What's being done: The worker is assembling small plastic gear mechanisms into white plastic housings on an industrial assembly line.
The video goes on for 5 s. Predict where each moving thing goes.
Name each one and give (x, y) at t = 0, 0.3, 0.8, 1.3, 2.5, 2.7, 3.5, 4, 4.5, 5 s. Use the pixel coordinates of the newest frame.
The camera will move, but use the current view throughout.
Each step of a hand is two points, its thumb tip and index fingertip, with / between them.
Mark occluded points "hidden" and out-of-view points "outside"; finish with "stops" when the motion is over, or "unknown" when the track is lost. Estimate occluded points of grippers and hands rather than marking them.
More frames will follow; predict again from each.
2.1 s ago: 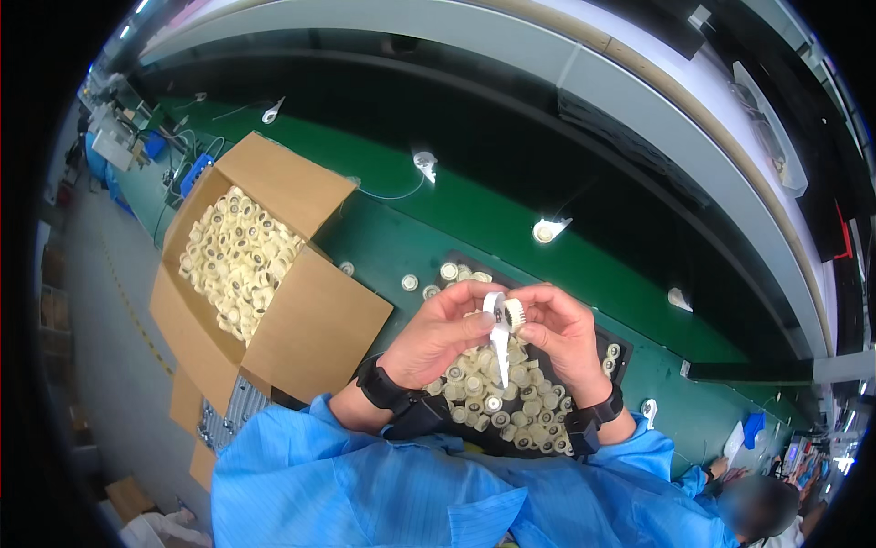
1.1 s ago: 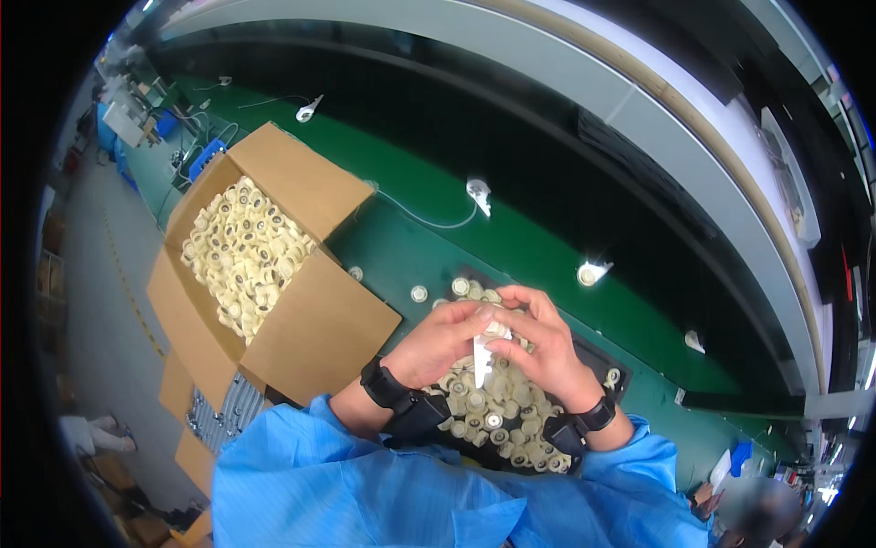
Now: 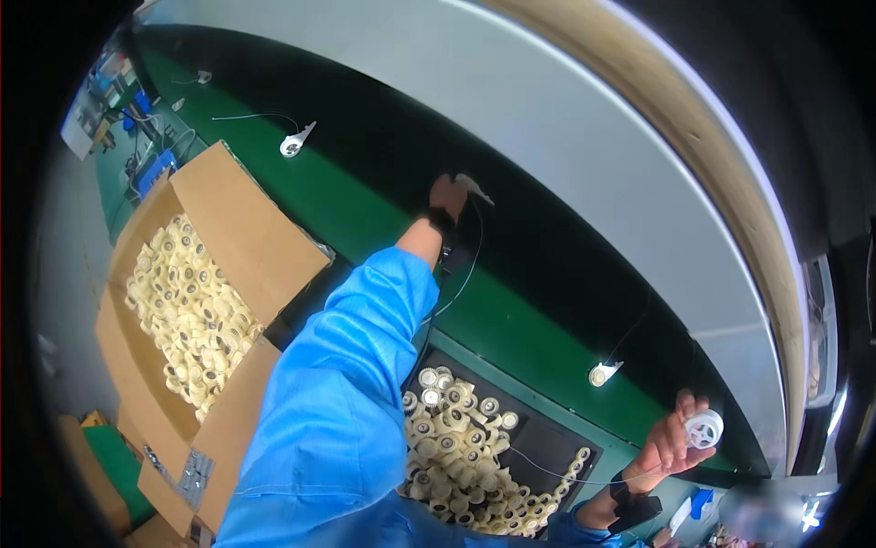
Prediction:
white plastic housing with wire: (469, 186) (570, 307) stops
white plastic housing with wire: (704, 429) (597, 452) outside (330, 543) (460, 528) (462, 509) (447, 208) (603, 312) stops
white plastic housing with wire: (293, 142) (293, 142) (293, 142) (293, 142) (293, 142) (293, 142) (293, 142) (442, 232) (432, 274) outside
cream plastic gear: (390, 377) (390, 377) (390, 377) (406, 359) (466, 480) (462, 470) hidden hidden hidden hidden
cream plastic gear: hidden hidden hidden (404, 377) (404, 377) (404, 377) (404, 377) (404, 377) (471, 405) (573, 438)
left hand: (482, 189)/(476, 187) (520, 310)/(538, 312) (352, 424)/(382, 397) (331, 397)/(364, 375) (447, 464)/(464, 452) (451, 463)/(472, 451) (448, 191)/(443, 193) (433, 240)/(417, 218) (425, 239)/(403, 235) (477, 461)/(484, 423)
right hand: (710, 446)/(703, 400) (561, 440)/(596, 391) (429, 414)/(427, 379) (407, 368)/(408, 349) (466, 484)/(470, 459) (458, 479)/(465, 452) (511, 322)/(504, 306) (504, 310)/(504, 292) (399, 365)/(397, 356) (570, 425)/(560, 390)

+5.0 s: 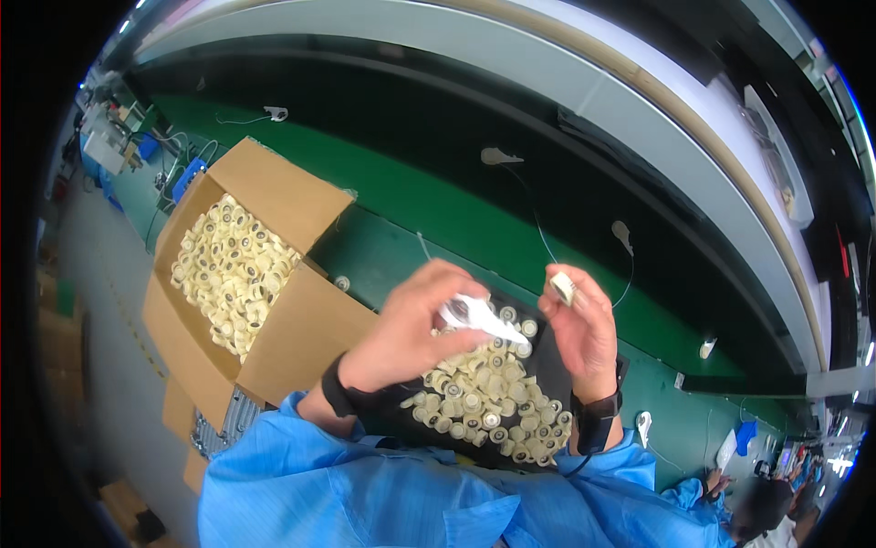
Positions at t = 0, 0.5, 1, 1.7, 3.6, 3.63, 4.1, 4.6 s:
white plastic housing with wire: (475, 316) (501, 360) (492, 358) (490, 364) (481, 174) stops
white plastic housing with wire: (276, 112) (276, 112) (276, 112) (276, 112) hidden hidden (457, 125) (533, 329)
cream plastic gear: (563, 286) (536, 346) (514, 344) (501, 356) hidden hidden hidden hidden
cream plastic gear: hidden hidden hidden hidden (535, 340) (535, 341) (566, 335) (568, 337)
left hand: (481, 336)/(481, 294) (503, 367)/(500, 314) (483, 349)/(497, 307) (487, 361)/(502, 317) (369, 142)/(363, 141) (369, 144)/(363, 144) (463, 145)/(455, 122) (535, 304)/(556, 297)
right hand: (569, 293)/(554, 263) (544, 355)/(541, 315) (520, 353)/(518, 316) (505, 369)/(511, 335) (534, 350)/(546, 339) (533, 350)/(545, 339) (562, 344)/(570, 326) (565, 355)/(576, 321)

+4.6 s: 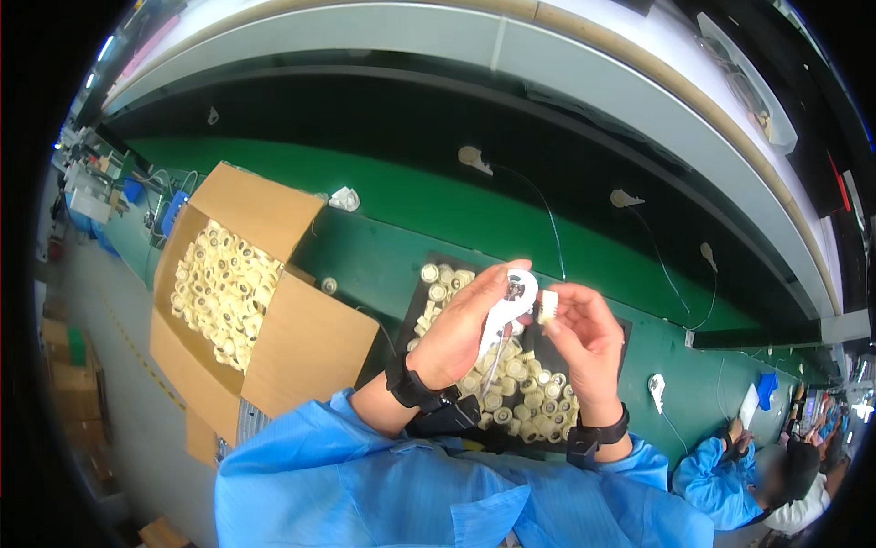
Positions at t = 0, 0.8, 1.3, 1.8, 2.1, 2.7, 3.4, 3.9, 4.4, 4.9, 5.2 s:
white plastic housing with wire: (511, 301) (523, 323) (537, 321) (401, 95) (364, 146) (503, 174) stops
cream plastic gear: hidden hidden hidden hidden hidden (542, 322) (521, 354) (562, 347) (593, 337) (545, 326) (545, 332)
left hand: (505, 275)/(530, 265) (521, 323)/(527, 290) (528, 290)/(550, 288) (408, 92)/(400, 92) (371, 141)/(371, 140) (447, 121)/(455, 122) (521, 367)/(515, 346) (524, 379)/(528, 365) (402, 338)/(397, 323) (422, 335)/(417, 324) (426, 359)/(415, 352)
right hand: (547, 324)/(554, 287) (537, 334)/(541, 299) (557, 325)/(565, 290) (530, 339)/(523, 317) (518, 339)/(519, 322) (544, 321)/(542, 312) (529, 362)/(525, 341) (567, 348)/(563, 331) (603, 334)/(596, 321) (566, 321)/(536, 312) (566, 326)/(535, 315)

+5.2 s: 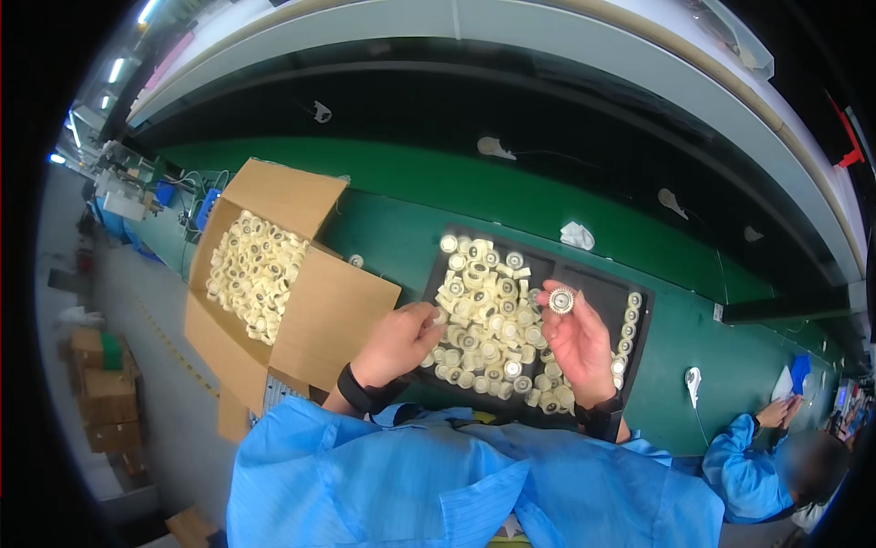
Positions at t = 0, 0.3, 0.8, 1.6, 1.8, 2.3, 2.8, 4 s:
white plastic housing with wire: (322, 112) (322, 112) (322, 112) (322, 112) (346, 107) (424, 98) (507, 293) (501, 299)
cream plastic gear: (561, 300) (551, 305) (546, 311) (550, 283) (553, 283) (554, 242) (533, 284) (488, 301)
left hand: (442, 329)/(432, 324) (447, 341)/(438, 334) (453, 344)/(443, 332) (370, 120)/(361, 128) (377, 124)/(363, 129) (435, 108)/(429, 93) (518, 326)/(518, 261) (482, 315)/(504, 262)
right hand: (582, 294)/(550, 283) (573, 294)/(537, 284) (567, 300)/(537, 293) (557, 275)/(540, 271) (565, 273)/(548, 272) (555, 253)/(553, 231) (534, 304)/(534, 259) (528, 327)/(527, 252)

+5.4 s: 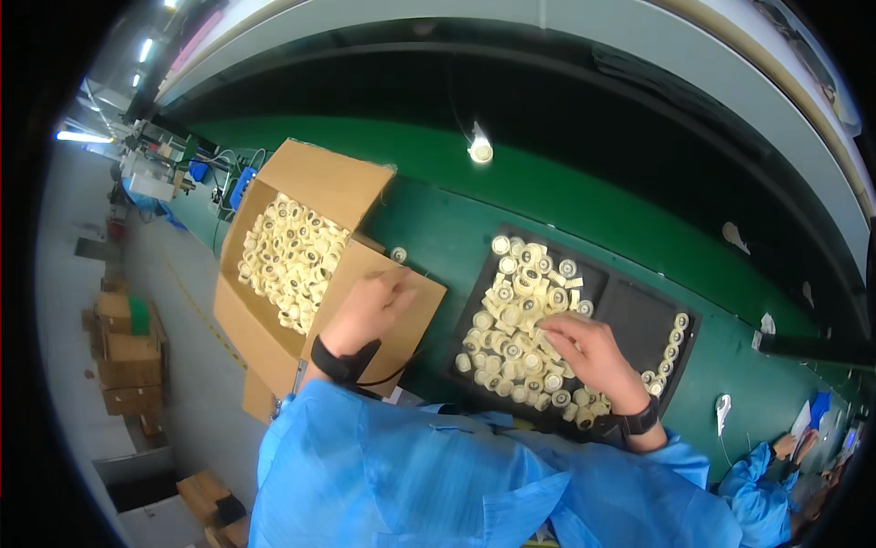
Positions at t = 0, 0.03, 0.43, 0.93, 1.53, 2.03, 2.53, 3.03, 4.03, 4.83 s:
cream plastic gear: (398, 255) (398, 255) (398, 255) (441, 230) (626, 359) (620, 351) (627, 343) (640, 307) stops
left hand: (417, 300)/(416, 278) (412, 305)/(408, 279) (387, 330)/(349, 285) (372, 305)/(329, 281) (501, 350)/(498, 307) (527, 356)/(531, 328) (512, 359)/(518, 333) (521, 360)/(521, 341) (518, 365)/(515, 361) (512, 375)/(511, 367)
right hand: (551, 337)/(547, 325) (545, 332)/(540, 320) (436, 255)/(419, 245) (451, 243)/(449, 227) (618, 366)/(628, 349) (613, 364)/(623, 334) (622, 354)/(633, 331) (600, 359)/(602, 338) (608, 380)/(607, 366) (620, 419)/(620, 401)

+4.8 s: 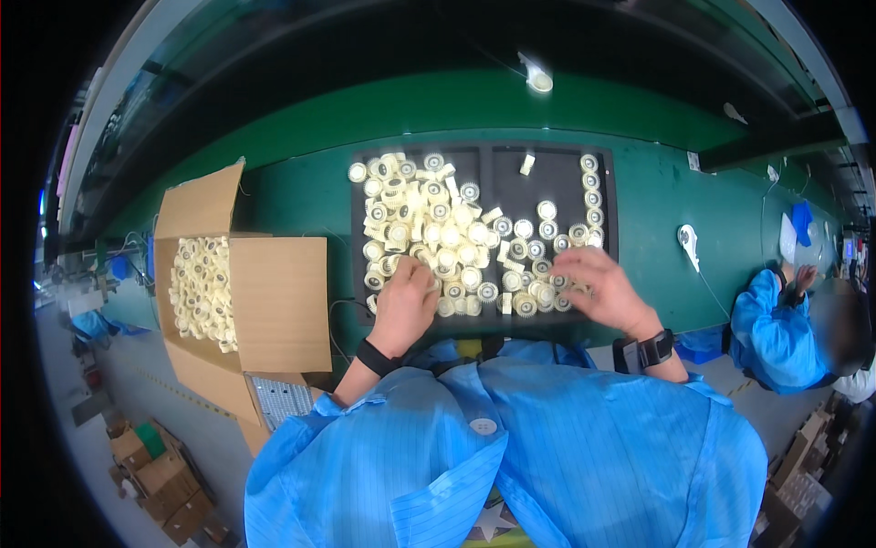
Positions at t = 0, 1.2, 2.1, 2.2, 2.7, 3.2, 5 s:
cream plastic gear: hidden hidden (407, 239) (409, 240) (405, 250) (429, 260) (443, 257)
left hand: (434, 292)/(428, 285) (441, 297)/(438, 281) (421, 250)/(402, 225) (422, 254)/(402, 228) (380, 244)/(410, 225) (423, 255)/(430, 247) (444, 272)/(437, 243)
right hand: (570, 292)/(557, 271) (548, 238)/(532, 222) (527, 241)/(525, 221) (526, 242)/(525, 220) (525, 244)/(524, 222) (522, 236)/(521, 214) (464, 253)/(448, 236)

